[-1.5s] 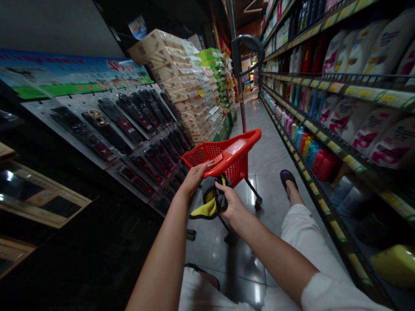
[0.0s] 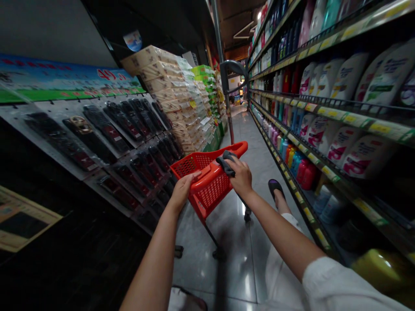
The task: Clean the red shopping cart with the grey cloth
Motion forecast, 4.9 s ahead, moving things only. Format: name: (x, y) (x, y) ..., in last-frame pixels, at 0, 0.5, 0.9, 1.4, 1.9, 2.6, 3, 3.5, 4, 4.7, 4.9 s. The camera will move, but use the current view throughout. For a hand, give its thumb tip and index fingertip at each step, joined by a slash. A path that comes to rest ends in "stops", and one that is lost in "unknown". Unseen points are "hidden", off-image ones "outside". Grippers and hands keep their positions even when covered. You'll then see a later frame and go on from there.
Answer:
red shopping cart: (209, 180) (209, 180) (207, 180) (204, 182) (203, 185) (207, 184) (207, 181) (207, 183) (204, 189) (212, 192) (214, 191)
grey and yellow cloth: (226, 163) (234, 156) (226, 164) (235, 162) (241, 165) (236, 181) (236, 179) (248, 164) (253, 167) (244, 163) (241, 168)
left hand: (195, 174)/(202, 173) (193, 176)/(201, 176) (199, 175)/(208, 183) (213, 182)/(222, 181) (196, 189)/(202, 187) (200, 186)/(203, 183) (209, 183)/(208, 178) (225, 182)/(220, 174) (214, 194)/(213, 185) (207, 207)/(208, 209) (216, 210)/(218, 211)
right hand: (230, 171)/(222, 160) (238, 161)/(229, 153) (233, 170)/(221, 164) (244, 165)/(230, 159) (243, 172)/(233, 164) (239, 186)/(230, 176) (240, 184)/(232, 174) (250, 169)/(247, 163) (252, 171)/(250, 164) (246, 168)/(242, 163) (240, 172)/(240, 168)

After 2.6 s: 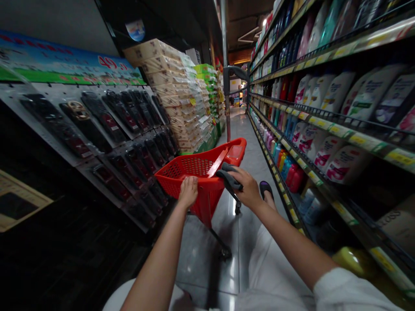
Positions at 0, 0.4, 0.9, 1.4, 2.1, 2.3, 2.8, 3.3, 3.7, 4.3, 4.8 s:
red shopping cart: (201, 180) (201, 177) (201, 179) (198, 184) (205, 188) (207, 187) (211, 200) (215, 210) (212, 216) (207, 215) (209, 216)
grey and yellow cloth: (229, 178) (229, 176) (241, 163) (245, 166) (238, 162) (234, 167) (236, 167) (232, 169) (208, 165) (193, 173) (211, 164)
left hand: (194, 182)/(197, 179) (203, 179)/(202, 175) (218, 179)/(214, 171) (207, 190)/(207, 181) (200, 202)/(200, 204) (208, 205)/(210, 206) (202, 192)/(198, 182) (177, 186)/(173, 178) (174, 195)/(170, 185) (170, 196)/(166, 186) (170, 195)/(167, 187)
right hand: (231, 182)/(224, 173) (232, 181)/(225, 171) (243, 168)/(240, 162) (244, 170)/(242, 164) (239, 168)/(235, 163) (234, 171)/(234, 167) (236, 170)/(235, 168) (232, 169)/(228, 169) (214, 165)/(205, 160) (176, 171)/(176, 170) (217, 165)/(212, 162)

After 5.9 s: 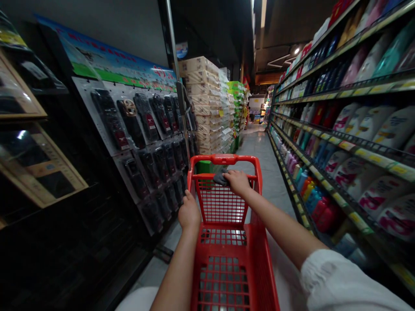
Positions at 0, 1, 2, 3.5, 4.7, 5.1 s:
red shopping cart: (226, 236) (228, 221) (229, 223) (226, 220) stops
grey and yellow cloth: (222, 179) hidden (241, 157) (250, 159) (249, 154) (235, 155)

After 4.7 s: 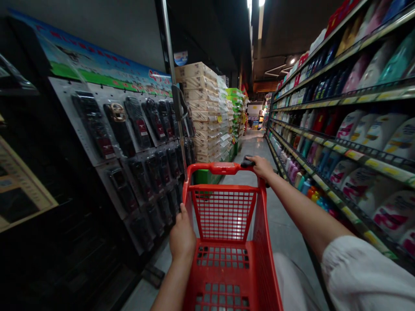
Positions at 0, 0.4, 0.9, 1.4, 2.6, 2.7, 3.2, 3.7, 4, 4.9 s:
grey and yellow cloth: (250, 163) (234, 164) (216, 164) (212, 171) (222, 169) (225, 169) (237, 164) (229, 181) (224, 183) (206, 181)
right hand: (252, 165)/(246, 158) (229, 165)/(226, 162) (199, 167)/(194, 166) (196, 180)/(189, 178) (208, 177)/(206, 178) (213, 176)/(209, 177) (240, 167)/(236, 164) (225, 186)/(214, 181) (213, 190)/(205, 184) (200, 186)/(190, 179)

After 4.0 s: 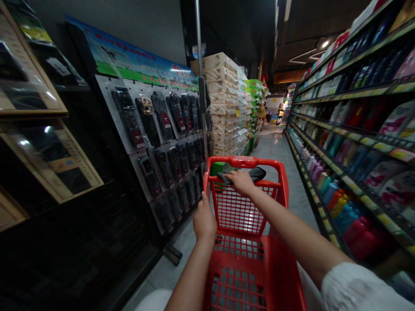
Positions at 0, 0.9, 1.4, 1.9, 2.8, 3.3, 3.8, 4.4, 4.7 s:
grey and yellow cloth: (243, 175) (224, 172) (217, 183) (216, 180) (218, 142) (216, 121) (217, 168) (239, 180) (234, 178)
left hand: (204, 211)/(203, 193) (203, 212)/(203, 194) (203, 211)/(195, 196) (209, 210)/(193, 196) (205, 206)/(204, 194) stops
right hand: (230, 182)/(223, 176) (218, 177)/(209, 169) (206, 193)/(200, 188) (208, 186)/(200, 182) (201, 144)/(194, 140) (204, 130)/(193, 122) (212, 178)/(205, 179) (220, 181)/(216, 177) (217, 184)/(212, 179)

